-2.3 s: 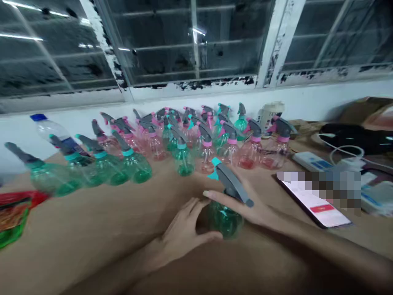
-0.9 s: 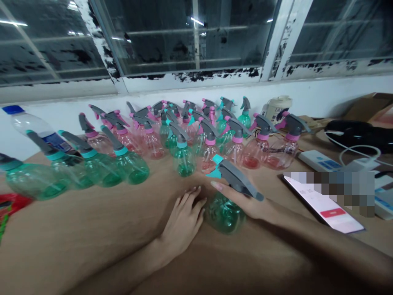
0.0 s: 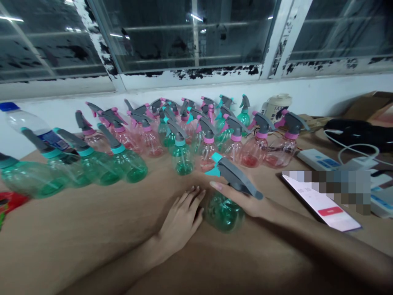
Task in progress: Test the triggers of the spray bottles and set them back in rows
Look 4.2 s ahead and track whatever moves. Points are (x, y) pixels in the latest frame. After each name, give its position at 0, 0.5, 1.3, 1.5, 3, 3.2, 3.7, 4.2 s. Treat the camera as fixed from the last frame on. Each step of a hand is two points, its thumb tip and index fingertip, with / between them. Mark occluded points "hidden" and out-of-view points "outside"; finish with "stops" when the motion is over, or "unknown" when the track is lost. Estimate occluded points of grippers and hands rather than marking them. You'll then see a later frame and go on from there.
green spray bottle with grey trigger head: (227, 200) (229, 202) (226, 202) (226, 202) (232, 213) (234, 217) (223, 221) (199, 234)
left hand: (200, 209)/(204, 194) (201, 210)/(206, 193) (200, 210)/(205, 196) (201, 210)/(205, 197) (204, 216)/(205, 197) (214, 232)/(209, 198) (222, 240)/(208, 199) (214, 251)/(192, 203)
right hand: (214, 186)/(212, 175) (217, 183)/(219, 184) (215, 186)/(216, 178) (218, 186)/(217, 184) (214, 197)/(208, 183) (216, 199)/(208, 179) (204, 194)/(203, 187) (177, 211)/(175, 187)

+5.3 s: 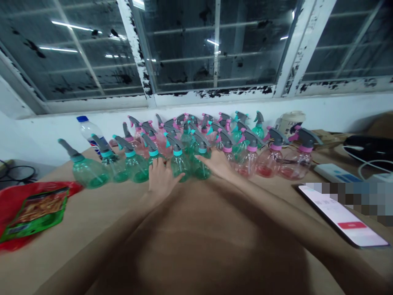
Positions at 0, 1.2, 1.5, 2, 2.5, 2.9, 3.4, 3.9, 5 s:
green spray bottle with grey trigger head: (201, 160) (247, 198) (244, 197) (245, 197) (245, 196) (245, 196) (245, 196) stops
left hand: (183, 171)/(172, 160) (249, 229)/(234, 192) (246, 227)/(231, 191) (247, 227)/(232, 190) (246, 226)/(232, 191) (248, 227)/(232, 191) (248, 228)/(233, 189) (251, 232)/(235, 191) (251, 234)/(234, 191)
right hand: (197, 155)/(206, 149) (239, 185)/(238, 173) (236, 176)/(239, 178) (235, 178)/(233, 173) (236, 178)/(236, 175) (236, 178)/(236, 174) (237, 181)/(233, 173) (239, 176)/(242, 178) (239, 177)/(242, 178)

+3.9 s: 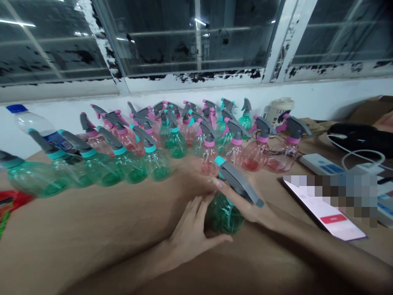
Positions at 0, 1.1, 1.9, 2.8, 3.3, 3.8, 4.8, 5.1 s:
green spray bottle with grey trigger head: (227, 204) (228, 203) (227, 202) (228, 203) (220, 201) (184, 170) (181, 155) (181, 155)
left hand: (231, 242)/(215, 194) (231, 243)/(215, 194) (230, 241)/(213, 194) (231, 241)/(215, 192) (221, 231)/(208, 195) (185, 188)/(175, 167) (190, 209)/(188, 194) (192, 204)/(190, 190)
right hand: (215, 182)/(219, 184) (216, 182)/(219, 184) (218, 185)/(216, 178) (215, 186)/(214, 177) (216, 199)/(216, 158) (185, 184)/(196, 158) (213, 159)/(216, 154) (201, 154)/(215, 143)

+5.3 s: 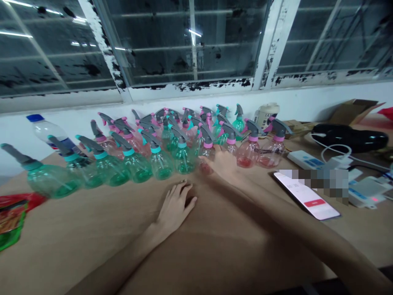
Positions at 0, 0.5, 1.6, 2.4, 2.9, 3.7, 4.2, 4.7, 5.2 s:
pink spray bottle with grey trigger head: (207, 155) (220, 194) (226, 186) (226, 181) stops
left hand: (194, 198)/(192, 187) (220, 222)/(207, 186) (202, 205)/(199, 184) stops
right hand: (201, 156)/(213, 149) (223, 207)/(225, 184) (220, 173)/(223, 175) (218, 168)/(222, 173) (220, 171)/(221, 172) (221, 171)/(225, 174) (222, 171)/(220, 171) stops

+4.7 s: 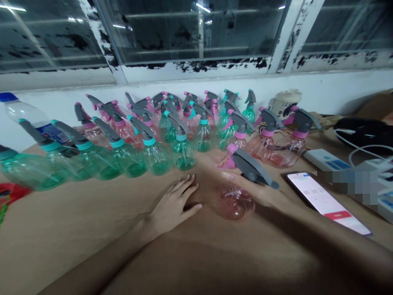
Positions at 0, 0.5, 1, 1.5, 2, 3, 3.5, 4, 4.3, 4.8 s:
pink spray bottle with grey trigger head: (236, 191) (238, 191) (237, 192) (238, 192) (237, 192) (236, 197) (236, 199) (236, 201) (239, 199) (224, 166)
right hand: (224, 174)/(225, 169) (225, 175)/(224, 172) (226, 173)/(223, 172) (226, 173)/(235, 177) (225, 174)/(222, 173) unknown

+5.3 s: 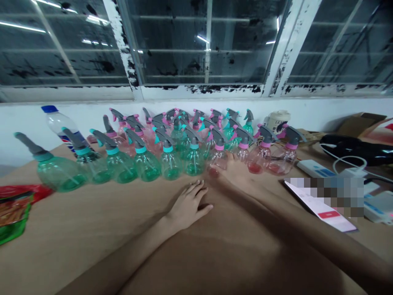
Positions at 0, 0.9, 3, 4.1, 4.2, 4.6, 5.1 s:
pink spray bottle with grey trigger head: (241, 152) (241, 152) (240, 188) stops
right hand: (213, 165)/(225, 152) (240, 153)/(249, 143) (229, 173)/(232, 178) (228, 173)/(234, 176) (228, 174)/(236, 176) (229, 175)/(241, 181) (229, 174)/(231, 176)

